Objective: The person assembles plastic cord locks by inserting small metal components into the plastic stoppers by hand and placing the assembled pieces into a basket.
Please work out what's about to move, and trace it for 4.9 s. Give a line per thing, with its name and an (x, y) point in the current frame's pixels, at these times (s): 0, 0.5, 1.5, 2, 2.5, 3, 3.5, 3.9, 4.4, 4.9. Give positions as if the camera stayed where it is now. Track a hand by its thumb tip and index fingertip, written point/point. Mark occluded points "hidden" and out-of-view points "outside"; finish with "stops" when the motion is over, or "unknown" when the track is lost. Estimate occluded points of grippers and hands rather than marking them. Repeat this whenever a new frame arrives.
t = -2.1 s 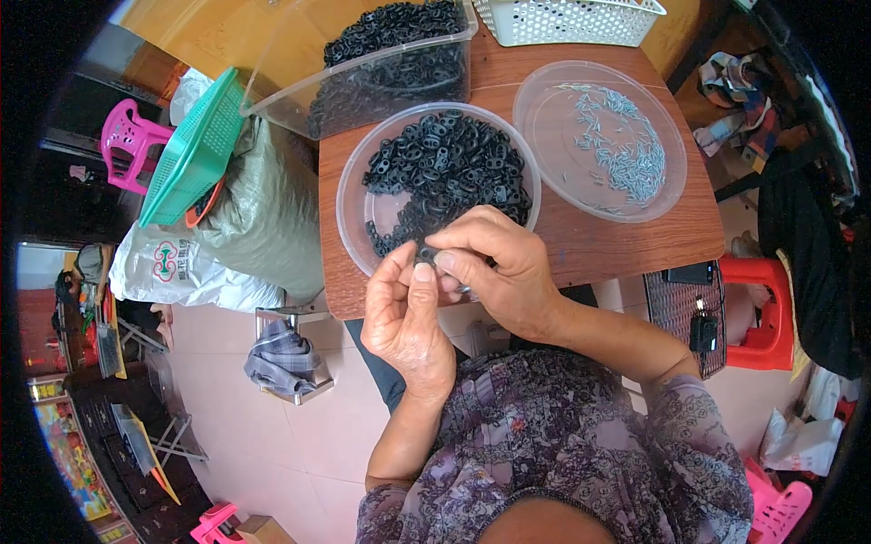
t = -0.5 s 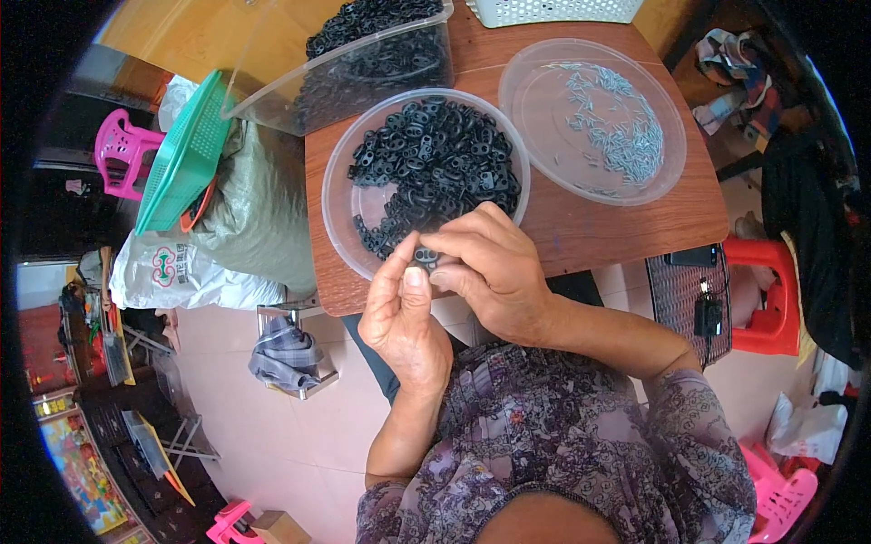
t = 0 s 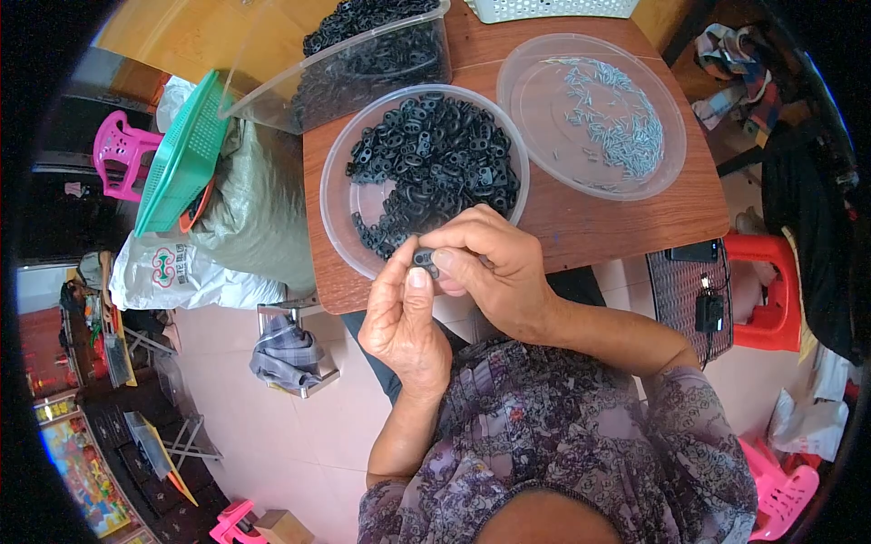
black plastic cord lock: (423, 258) (423, 259) (411, 282) (413, 282) (416, 276) hidden hidden hidden hidden hidden
left hand: (423, 270)/(406, 242) (413, 272)/(405, 242) (404, 303)/(391, 266) (404, 305)/(395, 273) (403, 297)/(399, 269) (431, 286)/(422, 249) unknown
right hand: (447, 260)/(436, 246) (444, 273)/(438, 246) (425, 300)/(421, 261) (422, 301)/(421, 265) (421, 288)/(424, 260) (475, 195)/(467, 182) outside (592, 128)/(586, 119) (565, 164)/(552, 161) (568, 154)/(568, 148)

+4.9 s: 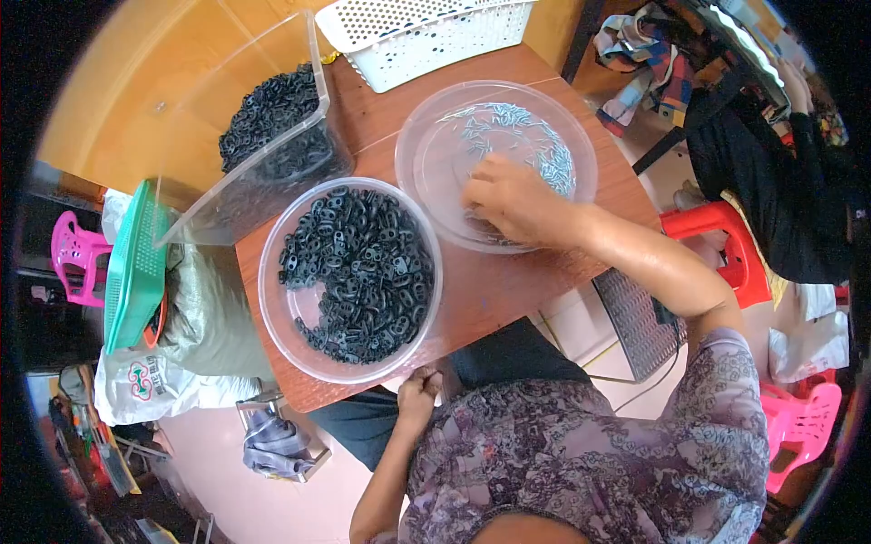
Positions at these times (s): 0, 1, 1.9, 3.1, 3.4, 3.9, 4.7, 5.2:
small metal spring: hidden (457, 223) (470, 201) (459, 263) (452, 274) (459, 277) (455, 286) hidden
left hand: (434, 374)/(433, 371) (443, 268)/(437, 253) (443, 202)/(441, 195) (316, 312)/(312, 302) (340, 303)/(323, 291) (307, 312)/(300, 288) (335, 331)/(323, 305) (330, 324)/(325, 303)
right hand: (477, 211)/(476, 206) (476, 220)/(469, 217) (478, 216)/(473, 199) (476, 264)/(474, 258) (468, 274)/(468, 270) (475, 278)/(475, 273) (472, 287)/(472, 282) (479, 273)/(480, 269)

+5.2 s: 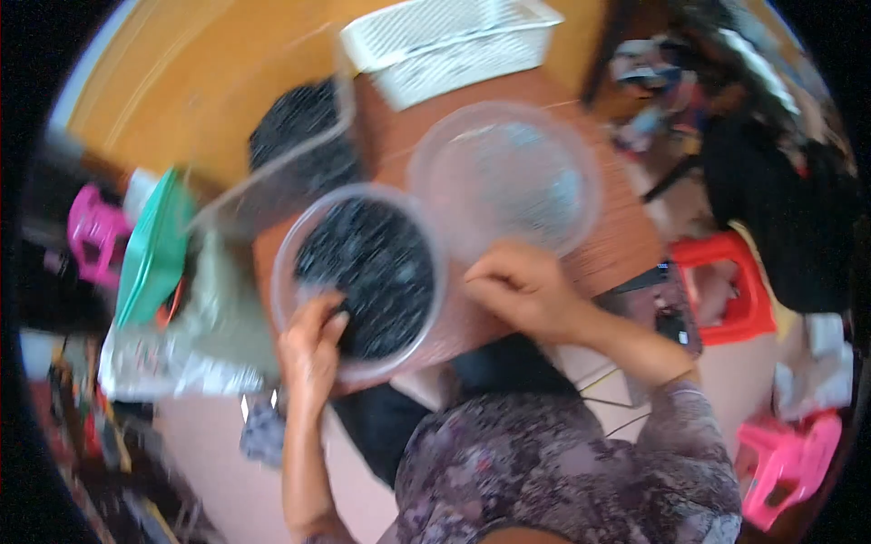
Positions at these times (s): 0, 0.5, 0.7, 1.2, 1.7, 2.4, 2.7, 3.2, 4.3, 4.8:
small metal spring: hidden hidden hidden (405, 305) (358, 319) (349, 323) (350, 325) (351, 330) (351, 338) (353, 339)
small black plastic plunger: hidden hidden hidden (343, 310) (345, 324) (343, 327) (344, 326) (343, 332) (343, 340) (345, 339)
left hand: (333, 324)/(330, 304) (321, 331)/(321, 315) (318, 328)/(316, 321) (342, 312)/(332, 294) (349, 323)/(342, 307) (348, 332)/(333, 319) (351, 331)/(336, 318) (339, 332)/(341, 326) (339, 341)/(343, 333) (345, 341)/(347, 335)
right hand: (476, 286)/(477, 282) (617, 161)/(615, 162) (703, 127)/(697, 127) (419, 306)/(418, 302) (369, 320)/(371, 318) (361, 326)/(363, 323) (362, 329)/(366, 326) (362, 334)/(363, 333) (363, 340)/(364, 338) (363, 343)/(364, 341)

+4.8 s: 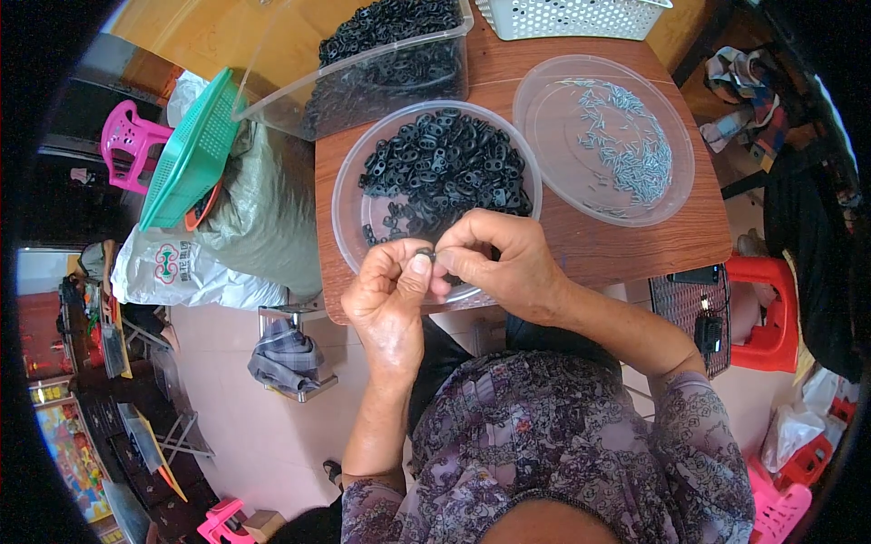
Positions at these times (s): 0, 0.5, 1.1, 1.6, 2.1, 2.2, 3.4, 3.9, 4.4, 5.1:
small metal spring: (434, 254) (437, 257) (411, 247) (384, 259) (399, 264) (399, 265) (402, 262) (400, 251) (391, 254) hidden
small black plastic plunger: (425, 253) (429, 256) (404, 248) (379, 261) (393, 266) (394, 268) (397, 265) (396, 254) (385, 258) (387, 262)
black two-hole cord lock housing: hidden hidden hidden hidden hidden hidden hidden (414, 244) (402, 248) (407, 262)
left hand: (426, 254)/(427, 249) (429, 259)/(434, 255) (402, 253)/(397, 238) (376, 263)/(377, 247) (388, 269)/(391, 255) (390, 269)/(392, 256) (391, 267)/(395, 252) (392, 258)/(394, 241) (381, 264)/(383, 247) (384, 268)/(381, 251)
right hand: (445, 261)/(446, 260) (446, 263)/(460, 261) (496, 213)/(495, 204) (619, 202)/(616, 194) (501, 170)/(499, 164) (479, 156)/(474, 149) (432, 197)/(431, 184) (423, 241)/(406, 230) (421, 251)/(403, 230) (433, 270)/(425, 256)

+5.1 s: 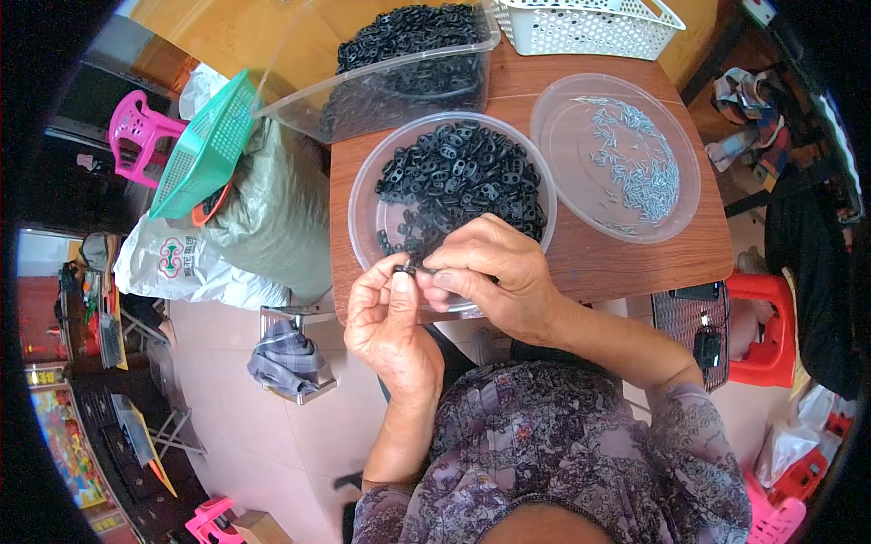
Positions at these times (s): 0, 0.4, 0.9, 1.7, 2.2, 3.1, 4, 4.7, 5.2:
small black plastic plunger: (403, 269) (411, 273) (421, 275) (417, 277) (428, 284) hidden (432, 283) hidden hidden
left hand: (401, 274)/(397, 258) (409, 277)/(406, 263) (419, 278)/(417, 265) (416, 281)/(415, 268) (420, 290)/(414, 271) unknown

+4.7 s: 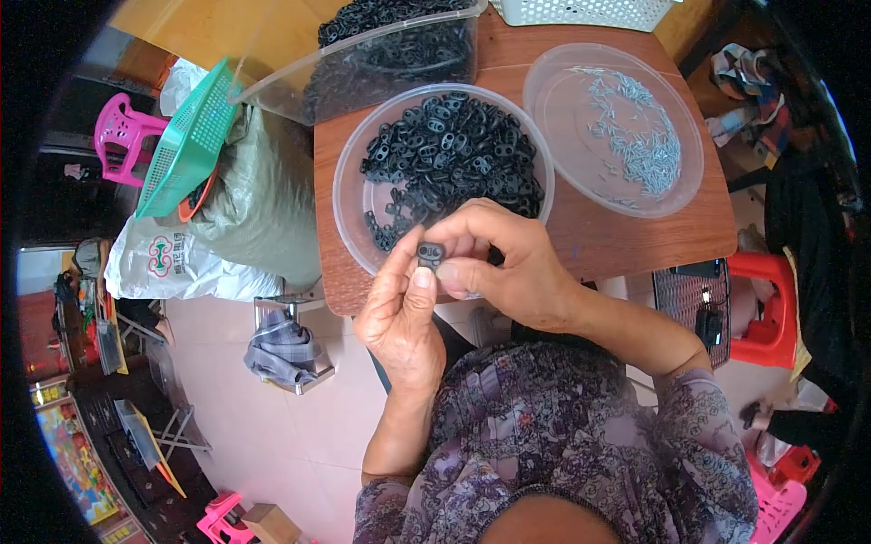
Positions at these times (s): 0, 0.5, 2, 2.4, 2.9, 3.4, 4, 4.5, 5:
black two-hole cord lock housing: (430, 254) (430, 260) (427, 266) (429, 268) (452, 250) hidden hidden hidden hidden
left hand: (431, 269)/(410, 232) (429, 272)/(407, 240) (419, 276)/(403, 254) (419, 287)/(410, 262) (436, 258)/(423, 228) (358, 222)/(350, 207) (381, 217)/(382, 194) (430, 236)/(416, 198) (438, 233)/(434, 213)
right hand: (450, 269)/(442, 241) (448, 277)/(441, 246) (441, 282)/(435, 252) (438, 279)/(437, 248) (473, 249)/(469, 227) outside (626, 87)/(620, 76) (467, 226)/(465, 220) (457, 235)/(460, 238)

